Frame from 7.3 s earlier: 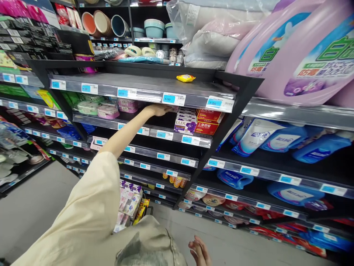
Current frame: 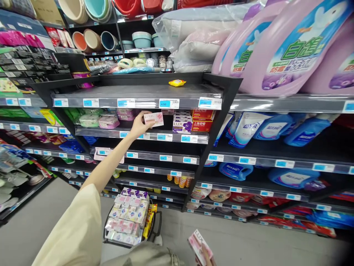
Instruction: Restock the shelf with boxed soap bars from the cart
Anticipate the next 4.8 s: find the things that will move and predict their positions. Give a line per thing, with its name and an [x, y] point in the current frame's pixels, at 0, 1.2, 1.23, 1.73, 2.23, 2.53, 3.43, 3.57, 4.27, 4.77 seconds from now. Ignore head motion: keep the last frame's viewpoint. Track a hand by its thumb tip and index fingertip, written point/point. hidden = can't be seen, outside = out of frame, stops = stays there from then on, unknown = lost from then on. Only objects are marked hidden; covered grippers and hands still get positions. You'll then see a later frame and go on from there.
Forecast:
pink LUX soap box: [154, 119] [169, 113] stops
pink LUX soap box: hidden [208, 245] [208, 245] [193, 227] [178, 209] [179, 214] [198, 227] [198, 226] [194, 225] [182, 205]
left hand: [155, 124]/[151, 115] [169, 113]/[169, 113] [169, 113]/[168, 113] [154, 126]/[156, 123] [176, 217]/[176, 206] [178, 216]/[178, 204] [193, 235]/[197, 233] [192, 238]/[201, 241] [188, 238]/[199, 242] [179, 206]/[175, 203]

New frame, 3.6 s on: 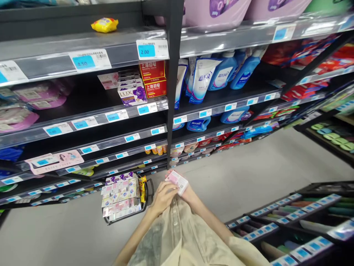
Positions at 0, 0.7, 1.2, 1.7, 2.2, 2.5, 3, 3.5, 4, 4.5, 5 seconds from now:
pink LUX soap box: [176, 182] [174, 183] [161, 172] [160, 174] [160, 174] [160, 175] [156, 177] [151, 179] [151, 181] [153, 179] [162, 177]
left hand: [174, 192]/[181, 191] [170, 195]/[178, 194] [158, 176]/[154, 174] [156, 177]/[152, 179] [157, 178]/[152, 177] [157, 178]/[150, 174] [156, 178]/[155, 177] [157, 183]/[156, 181] [157, 184]/[155, 183] [158, 183]/[158, 178] [161, 183]/[158, 177]
right hand: [175, 171]/[171, 172] [169, 170]/[167, 171] [167, 168]/[163, 171] [167, 168]/[163, 173] [169, 169]/[164, 174] [168, 170]/[164, 175] [168, 170]/[164, 176] [166, 174]/[165, 176] [165, 175]/[165, 177] [166, 176]/[166, 177] [171, 171]/[167, 174]

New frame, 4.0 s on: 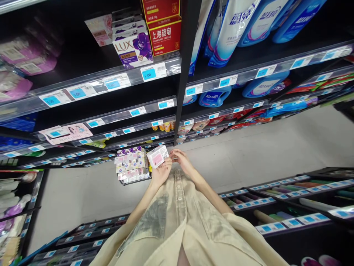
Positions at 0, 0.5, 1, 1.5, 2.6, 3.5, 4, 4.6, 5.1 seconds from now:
pink LUX soap box: [158, 156] [160, 154] [169, 153] [167, 161] [88, 58] [108, 41] [110, 40] [105, 41] [105, 41]
left hand: [164, 159]/[162, 158] [165, 159]/[165, 154] [168, 159]/[165, 153] [165, 167]/[162, 153] [80, 66]/[71, 45] [104, 45]/[100, 30] [104, 43]/[101, 26] [92, 92]/[99, 87] [156, 184]/[155, 182]
right hand: [172, 152]/[172, 153] [173, 152]/[173, 153] [179, 147]/[174, 150] [172, 155]/[170, 157] [176, 162]/[175, 162] [176, 158]/[175, 159] [176, 158]/[175, 158] [183, 160]/[180, 160] [175, 174]/[176, 174]

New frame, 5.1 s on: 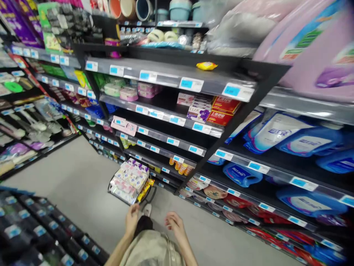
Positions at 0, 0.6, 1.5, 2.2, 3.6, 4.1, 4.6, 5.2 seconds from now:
pink LUX soap box: hidden hidden [120, 174] [123, 177] [153, 204] [149, 196] [152, 192] [155, 187]
pink LUX soap box: hidden hidden hidden hidden [139, 176] [129, 197] [129, 187] [137, 171]
left hand: [143, 209]/[143, 208] [172, 212]/[172, 213] [130, 177]/[126, 175] [133, 175]/[128, 176] [139, 178]/[141, 174] [131, 194]/[129, 196] [123, 178]/[130, 186] [129, 166]/[134, 173]
right hand: [167, 215]/[167, 216] [166, 226]/[168, 228] [151, 203]/[154, 212] [149, 196]/[153, 205] [155, 209]/[161, 215] [152, 200]/[156, 199] unknown

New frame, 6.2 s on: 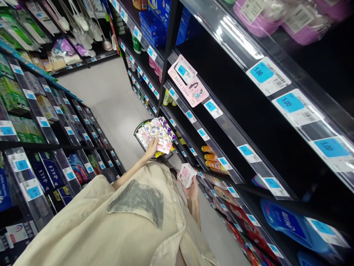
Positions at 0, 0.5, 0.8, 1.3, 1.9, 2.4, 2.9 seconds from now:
pink LUX soap box: [186, 175] [187, 171] [186, 167] [180, 167] [182, 166] [186, 166] [186, 168]
right hand: [192, 173]/[185, 170] [190, 174]/[192, 167] [187, 170]/[189, 166] [190, 166]/[187, 166] [182, 166]/[187, 167] [184, 167]/[186, 165] [182, 169]/[190, 169]

